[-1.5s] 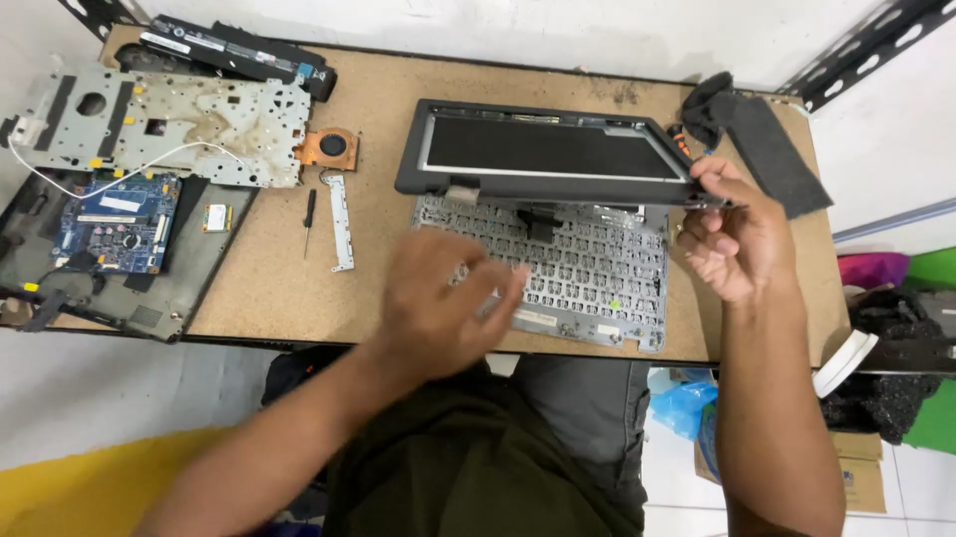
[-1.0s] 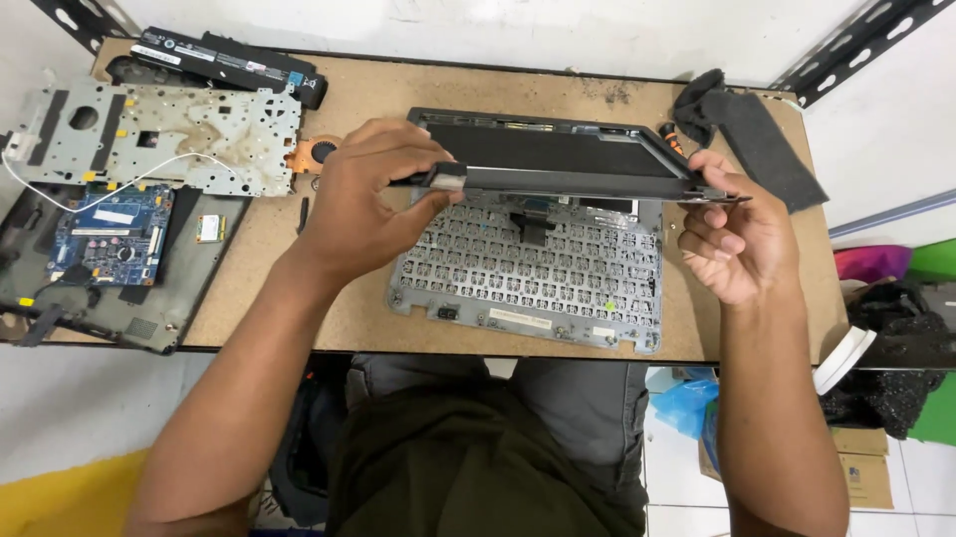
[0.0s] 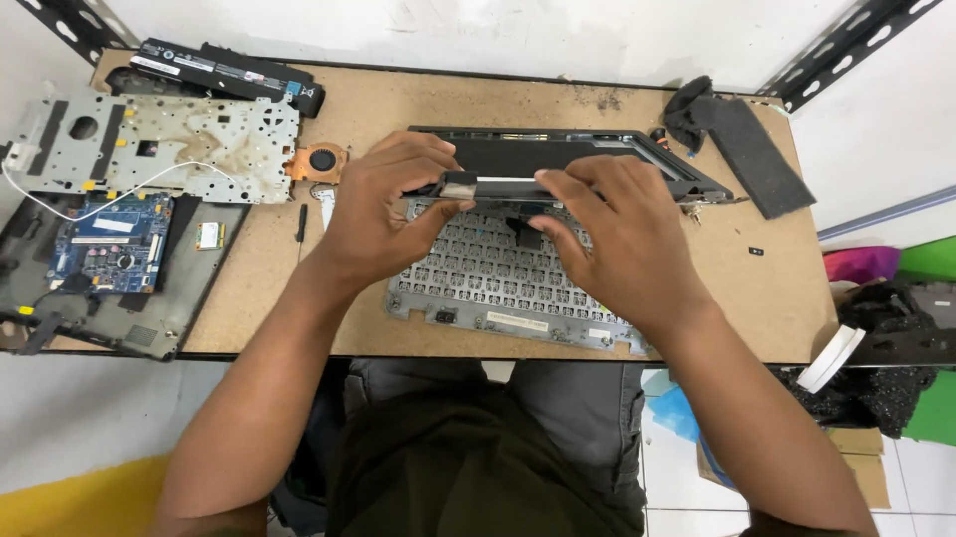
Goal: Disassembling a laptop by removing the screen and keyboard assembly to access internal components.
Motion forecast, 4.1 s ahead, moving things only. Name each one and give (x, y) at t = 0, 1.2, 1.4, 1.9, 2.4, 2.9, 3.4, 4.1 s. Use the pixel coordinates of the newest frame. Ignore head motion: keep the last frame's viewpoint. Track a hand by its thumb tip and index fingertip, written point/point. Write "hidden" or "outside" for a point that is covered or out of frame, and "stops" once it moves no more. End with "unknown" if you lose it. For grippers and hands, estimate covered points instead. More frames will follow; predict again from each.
black-framed laptop screen assembly: (545, 160) (549, 160) (548, 158) (549, 151) (557, 134) (548, 129) (550, 123) (546, 120)
left hand: (476, 205)/(467, 180) (478, 203)/(494, 189) (479, 197)/(492, 186) (489, 186)/(494, 181) (505, 134)/(485, 151) (501, 136)/(508, 144) (501, 112)/(515, 112) (490, 106)/(512, 113)
right hand: (532, 223)/(541, 181) (548, 206)/(547, 217) (549, 203)/(545, 212) (547, 194)/(539, 204) (546, 155)/(553, 156) (553, 145)/(552, 151) (545, 134)/(563, 129) (548, 127)/(557, 129)

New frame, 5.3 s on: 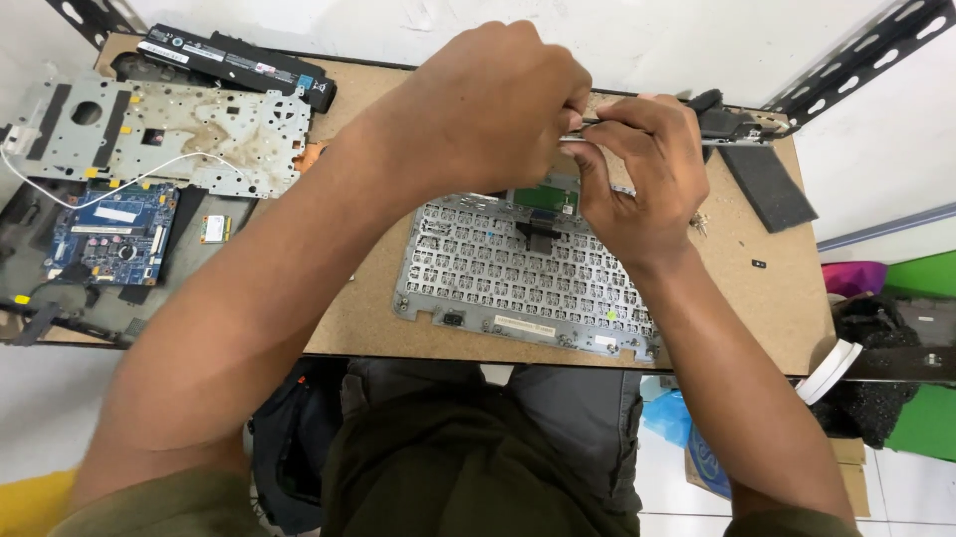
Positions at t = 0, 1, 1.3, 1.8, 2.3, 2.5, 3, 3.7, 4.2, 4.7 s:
black-framed laptop screen assembly: (580, 131) (581, 116) (580, 113) (580, 117) (575, 118) (574, 118) (561, 151) (538, 195) stops
left hand: (549, 122)/(520, 138) (560, 105)/(593, 88) (570, 102)/(565, 106) (563, 105)/(538, 122) (559, 111)/(549, 118) (549, 110)/(533, 116) (534, 144)/(528, 183) (509, 270)/(528, 258) (502, 279)/(516, 266) (500, 270)/(511, 267)
right hand: (577, 137)/(591, 130) (575, 138)/(587, 118) (577, 133)/(589, 115) (569, 134)/(580, 130) (565, 138)/(575, 128) (569, 135)/(572, 135) (551, 162)/(573, 160) (531, 248)/(536, 266) (525, 251)/(523, 268) (523, 250)/(525, 268)

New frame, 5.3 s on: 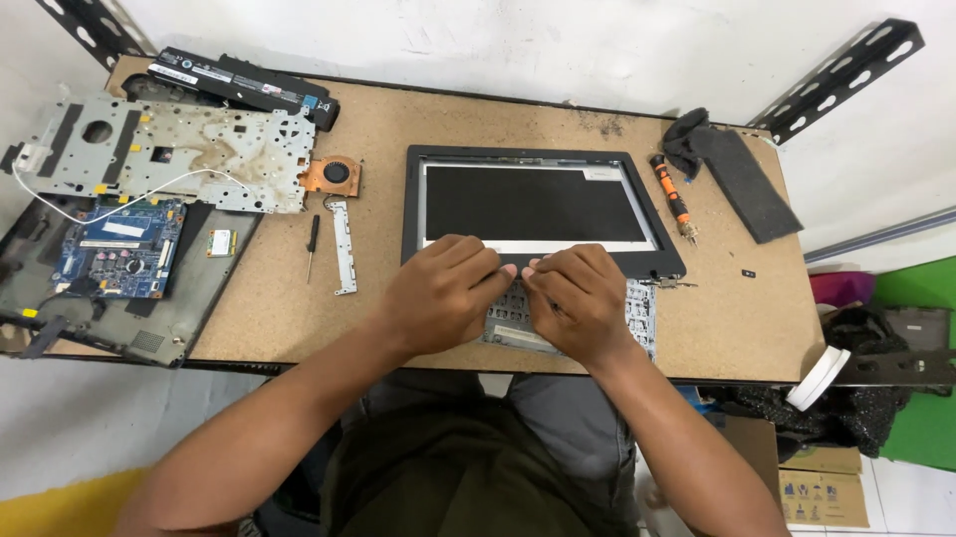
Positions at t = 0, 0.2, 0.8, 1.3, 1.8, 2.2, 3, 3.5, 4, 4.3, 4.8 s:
left hand: (501, 276)/(507, 280) (504, 275)/(510, 280) (465, 277)/(485, 276) (467, 273)/(484, 280) (462, 276)/(477, 277) (468, 278)/(473, 284) (416, 232)/(395, 211) (434, 248)/(425, 288) (432, 251)/(420, 290) (426, 244)/(414, 278) (434, 246)/(413, 282)
right hand: (525, 263)/(526, 286) (527, 265)/(526, 287) (512, 268)/(511, 277) (510, 267)/(512, 288) (500, 277)/(515, 281) (497, 276)/(499, 277) (506, 276)/(511, 283) (508, 270)/(517, 285) (503, 273)/(527, 294) (488, 310)/(519, 353) (490, 257)/(486, 296)

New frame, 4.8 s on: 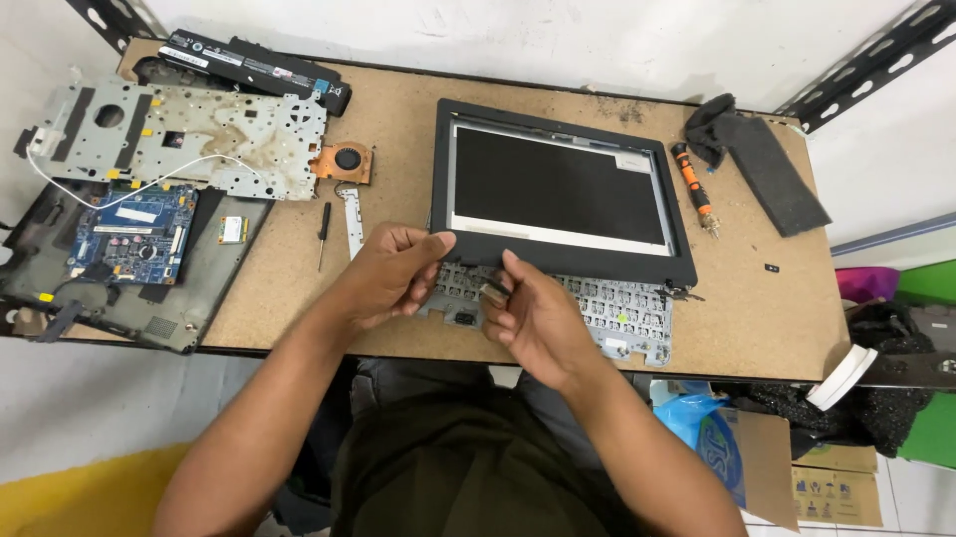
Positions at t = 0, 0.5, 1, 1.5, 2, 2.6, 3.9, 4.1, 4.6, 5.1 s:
black-framed laptop screen assembly: (556, 186) (556, 183) (555, 183) (546, 176) (544, 176) (550, 173) (538, 173) (540, 173) (531, 176) (523, 180)
left hand: (450, 238)/(429, 275) (461, 242)/(447, 283) (459, 237)/(429, 278) (448, 223)/(415, 261) (508, 299)/(495, 302) (502, 235)/(514, 261) (506, 221)/(499, 278) (514, 220)/(505, 282) (524, 225)/(513, 286) (509, 227)/(493, 275)
right hand: (508, 250)/(503, 289) (491, 245)/(500, 285) (490, 248)/(501, 282) (512, 235)/(503, 274) (506, 235)/(509, 270) (514, 228)/(517, 269) (554, 228)/(564, 267) (553, 229)/(563, 268) (541, 227)/(550, 270) (600, 228)/(592, 272)

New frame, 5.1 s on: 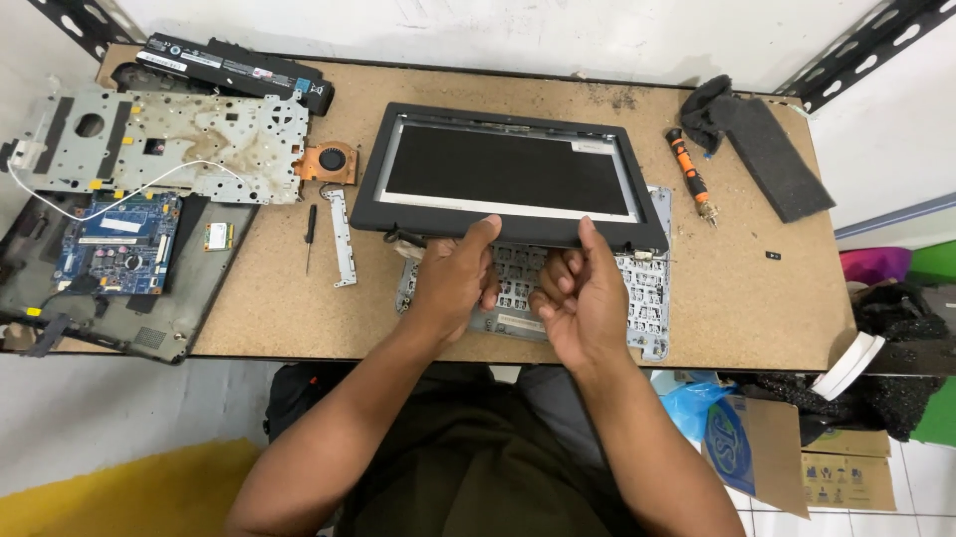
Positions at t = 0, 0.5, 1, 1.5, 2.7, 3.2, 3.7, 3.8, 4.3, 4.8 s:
black-framed laptop screen assembly: (505, 173) (502, 175) (500, 176) (483, 179) (476, 181) (469, 179) (472, 182) (465, 179) (462, 180) (479, 172)
left hand: (493, 222)/(478, 272) (537, 226)/(521, 290) (536, 235)/(516, 291) (529, 237)/(503, 285) (550, 253)/(536, 296) (558, 260)/(547, 297) (561, 266)/(544, 304) (557, 265)/(538, 304) (546, 268)/(521, 306) (550, 266)/(527, 304)
right hand: (586, 220)/(579, 266) (569, 232)/(581, 273) (573, 233)/(578, 280) (660, 269)/(615, 292) (616, 263)/(608, 289) (596, 262)/(585, 295) (588, 271)/(580, 302) (595, 258)/(569, 291) (575, 251)/(557, 286) (561, 269)/(568, 312)

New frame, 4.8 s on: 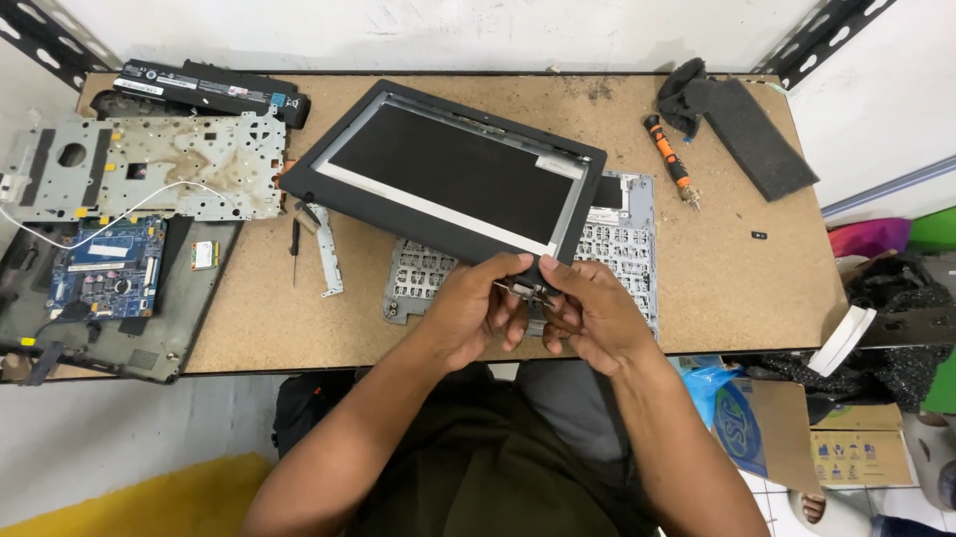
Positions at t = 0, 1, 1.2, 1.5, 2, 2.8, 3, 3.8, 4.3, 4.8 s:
black-framed laptop screen assembly: (453, 175) (477, 194) (481, 183) (467, 193) (472, 197) (463, 199) (463, 201) (471, 216) (483, 242) (473, 237)
left hand: (530, 262)/(510, 302) (485, 294)/(455, 327) (403, 274)/(476, 322) (546, 312)/(536, 349) (520, 289)/(503, 342) (509, 290)/(487, 342) (508, 295)/(486, 345) (542, 306)/(531, 355) (542, 349)/(530, 399) (553, 328)/(545, 384)
right hand: (541, 265)/(551, 307) (608, 203)/(603, 244) (614, 199)/(608, 236) (593, 218)/(583, 252) (537, 265)/(541, 299) (605, 215)/(599, 259) (594, 229)/(588, 259) (573, 227)/(551, 253) (557, 215)/(557, 243) (549, 213)/(534, 233)

